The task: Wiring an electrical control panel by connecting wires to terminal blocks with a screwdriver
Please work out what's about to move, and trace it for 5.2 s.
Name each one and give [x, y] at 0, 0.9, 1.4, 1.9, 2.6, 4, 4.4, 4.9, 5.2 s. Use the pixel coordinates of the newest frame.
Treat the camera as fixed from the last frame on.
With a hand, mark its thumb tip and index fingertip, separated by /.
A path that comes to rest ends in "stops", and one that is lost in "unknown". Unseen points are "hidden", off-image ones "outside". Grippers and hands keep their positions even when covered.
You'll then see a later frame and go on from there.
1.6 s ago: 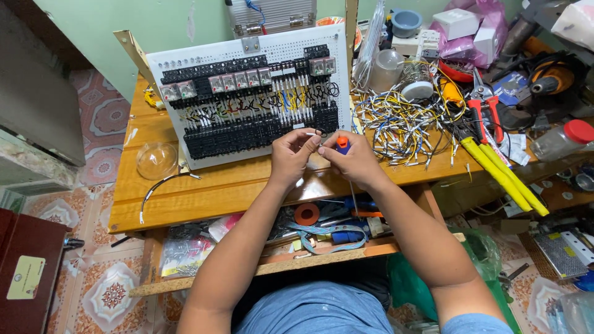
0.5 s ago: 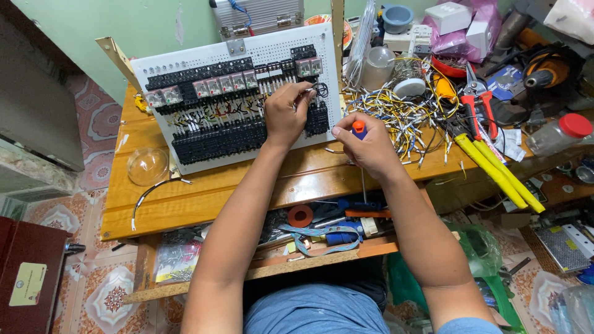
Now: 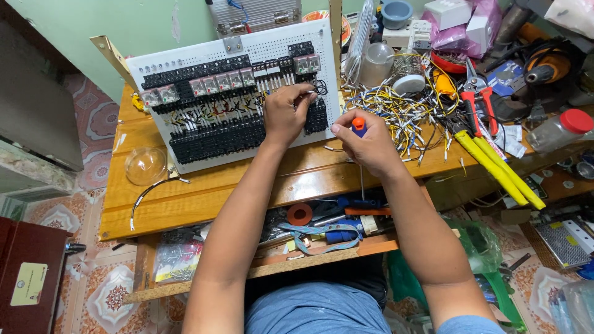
orange and blue screwdriver: [359, 134] [363, 132] [362, 132] [362, 132] [361, 133] [345, 123] stops
right hand: [334, 129]/[335, 128] [337, 123]/[338, 126] [336, 124]/[338, 127] [334, 124]/[337, 127] [335, 126]/[337, 128] [348, 131]/[357, 122] [345, 133]/[354, 122] [340, 132]/[350, 122] [340, 135]/[348, 123]

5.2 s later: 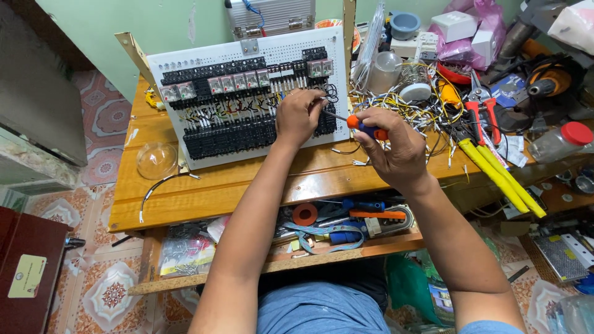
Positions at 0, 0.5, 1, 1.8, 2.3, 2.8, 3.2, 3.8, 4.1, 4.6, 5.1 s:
orange and blue screwdriver: [355, 122] [349, 124] [346, 122] [346, 127] [372, 123] [375, 124] [373, 127] stops
right hand: [355, 133]/[363, 122] [347, 130]/[354, 118] [348, 126]/[350, 115] [345, 130]/[352, 122] [391, 108]/[394, 110] [396, 106]/[398, 109] [393, 108]/[395, 111] [386, 109]/[388, 112] stops

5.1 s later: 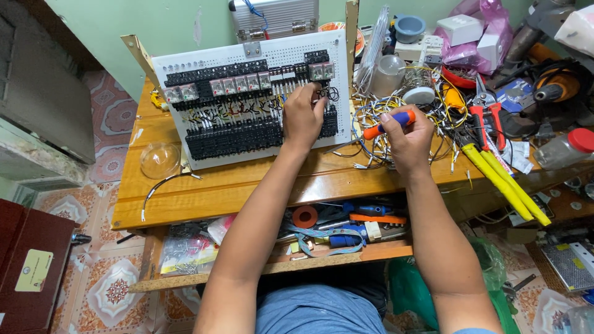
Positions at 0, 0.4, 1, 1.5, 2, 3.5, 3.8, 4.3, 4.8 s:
orange and blue screwdriver: [370, 134] [370, 134] [369, 134] [369, 133] [370, 134] [392, 109] [387, 91] [354, 82] [350, 84]
right hand: [384, 113]/[388, 116] [383, 113]/[387, 116] [382, 114]/[387, 116] [383, 115]/[387, 116] [382, 115]/[386, 117] [414, 97]/[419, 96] [407, 76]/[415, 78] [355, 80]/[368, 75] [350, 87]/[363, 77]

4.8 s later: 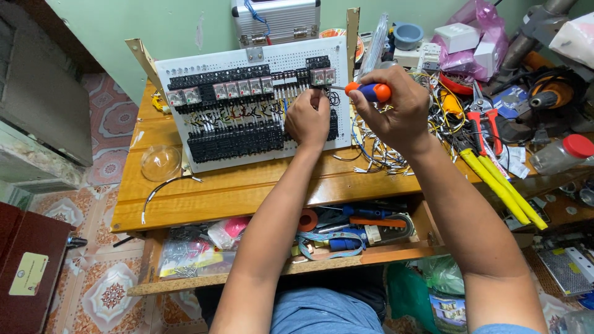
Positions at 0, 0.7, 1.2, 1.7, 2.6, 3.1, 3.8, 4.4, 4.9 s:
orange and blue screwdriver: [353, 89] [343, 90] [339, 90] [360, 86] [335, 91] [337, 88] [340, 80] [348, 78] [340, 80]
left hand: [321, 95]/[322, 100] [321, 93]/[322, 99] [320, 93]/[322, 98] [321, 95]/[321, 100] [322, 95]/[319, 102] [320, 95]/[319, 101] [324, 98]/[325, 97] [295, 80]/[303, 64] [311, 45]/[297, 34]
right hand: [353, 92]/[366, 82] [340, 90]/[353, 83] [340, 90]/[345, 83] [353, 97]/[347, 91] [336, 93]/[333, 83] [337, 87]/[328, 75] [341, 74]/[339, 65] [340, 72]/[355, 65] [347, 77]/[350, 75]

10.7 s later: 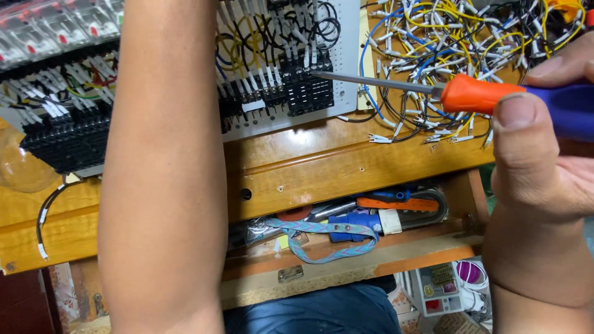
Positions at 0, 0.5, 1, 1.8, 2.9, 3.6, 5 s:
orange and blue screwdriver: [464, 95] [461, 106] [472, 126] [511, 103] [509, 102] [502, 107] outside
right hand: [524, 94]/[534, 84] [510, 112]/[569, 93] [510, 122]/[556, 118] [566, 79]/outside [567, 77]/outside [559, 87]/[593, 84] outside

